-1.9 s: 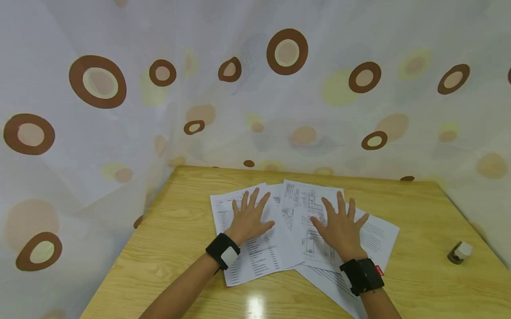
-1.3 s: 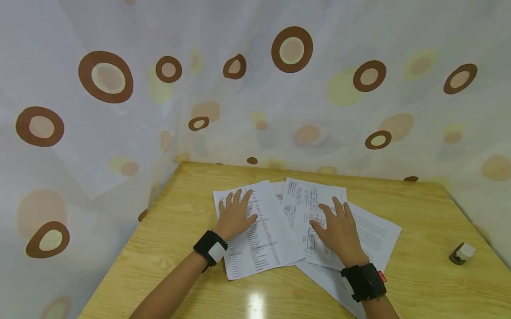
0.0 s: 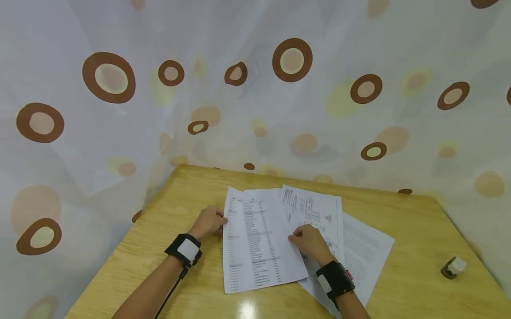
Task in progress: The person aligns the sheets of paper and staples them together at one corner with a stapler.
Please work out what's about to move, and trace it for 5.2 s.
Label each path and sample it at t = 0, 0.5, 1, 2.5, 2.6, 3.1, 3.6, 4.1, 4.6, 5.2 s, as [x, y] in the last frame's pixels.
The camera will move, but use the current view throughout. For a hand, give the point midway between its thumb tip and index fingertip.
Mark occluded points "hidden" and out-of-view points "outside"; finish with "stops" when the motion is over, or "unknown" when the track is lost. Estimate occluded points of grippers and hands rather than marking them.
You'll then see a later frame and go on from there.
paper sheet with printed table: [260, 237] [268, 238] [274, 238] [292, 257] [293, 258] [296, 263] [297, 272] [296, 275] [296, 279] [297, 281]
left hand: [234, 219] [241, 217] [248, 217] [264, 229] [265, 230] [266, 235] [268, 240] [268, 243] [268, 246] [263, 238]
right hand: [296, 235] [306, 240] [314, 241] [336, 267] [336, 268] [340, 274] [341, 279] [340, 282] [341, 289] [348, 261]

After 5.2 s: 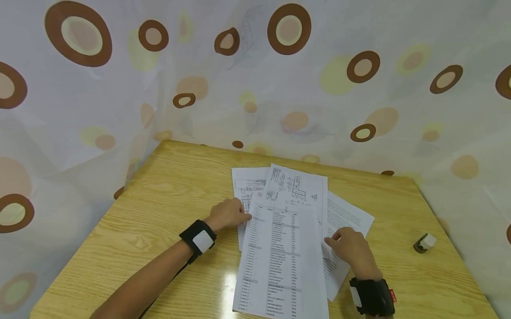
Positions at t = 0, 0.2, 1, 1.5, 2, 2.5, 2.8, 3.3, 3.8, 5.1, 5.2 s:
paper sheet with full-page technical drawing: [297, 190] [297, 190] [297, 190] [297, 190] [297, 189] [297, 187] [299, 187] [303, 183] [302, 185] [322, 172] [323, 170]
left hand: [252, 218] [254, 210] [270, 191] [272, 190] [275, 183] [277, 186] [276, 183] [279, 180] [281, 181] [288, 168] [289, 165]
right hand: [332, 240] [333, 233] [335, 215] [334, 211] [332, 210] [333, 209] [336, 209] [337, 205] [340, 202] [355, 185] [356, 183]

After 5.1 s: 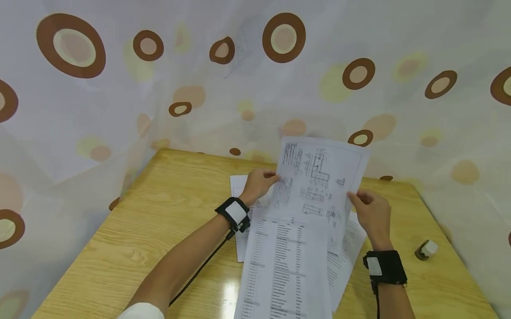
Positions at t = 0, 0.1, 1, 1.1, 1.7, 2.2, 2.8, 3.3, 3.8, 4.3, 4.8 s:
paper sheet with full-page technical drawing: [315, 187] [315, 185] [323, 172] [323, 173] [316, 180] [308, 201] [302, 228] [297, 238] [295, 247] [292, 253] [292, 255]
left hand: [285, 175] [286, 172] [291, 162] [290, 162] [284, 166] [279, 181] [271, 203] [267, 212] [266, 222] [263, 226] [263, 231]
right hand: [353, 192] [355, 190] [360, 184] [360, 184] [355, 189] [349, 200] [341, 218] [337, 228] [334, 233] [331, 239] [328, 242]

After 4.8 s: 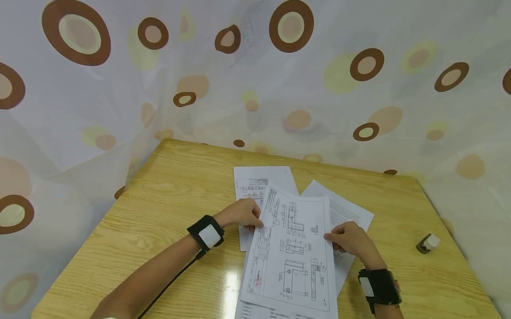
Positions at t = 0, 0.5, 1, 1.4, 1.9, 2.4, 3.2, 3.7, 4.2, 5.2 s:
left hand: [265, 224] [264, 226] [263, 228] [261, 225] [255, 215] [249, 200] [246, 189] [245, 187] [243, 182] [251, 193]
right hand: [330, 236] [328, 237] [327, 238] [329, 237] [329, 231] [315, 205] [303, 188] [301, 187] stops

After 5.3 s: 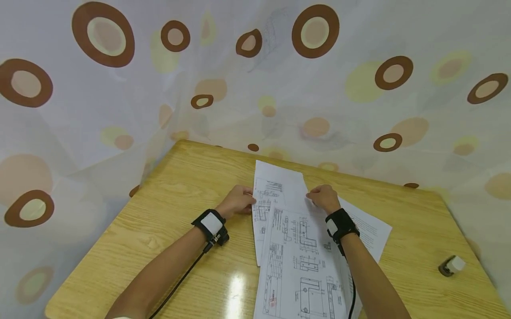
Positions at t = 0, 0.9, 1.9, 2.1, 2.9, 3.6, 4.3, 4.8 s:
paper sheet with small technical drawing: [280, 194] [280, 190] [278, 189] [279, 188] [276, 180] [274, 174] [274, 164] [279, 162]
left hand: [264, 197] [259, 195] [257, 190] [256, 186] [252, 173] [249, 162] [246, 153] [250, 152]
right hand: [313, 193] [312, 190] [311, 182] [312, 180] [311, 171] [312, 164] [315, 162] [323, 158]

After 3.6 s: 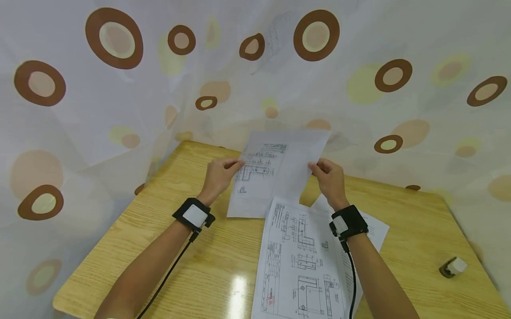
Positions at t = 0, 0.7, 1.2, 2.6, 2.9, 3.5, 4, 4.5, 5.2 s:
paper sheet with small technical drawing: [275, 173] [275, 163] [280, 161] [295, 208] [295, 217] [297, 235] [299, 242] [301, 251] [302, 256]
left hand: [251, 162] [248, 153] [252, 152] [270, 190] [271, 198] [272, 215] [274, 223] [275, 231] [272, 235]
right hand: [313, 165] [315, 162] [323, 158] [334, 195] [333, 204] [333, 216] [333, 222] [335, 230] [336, 235]

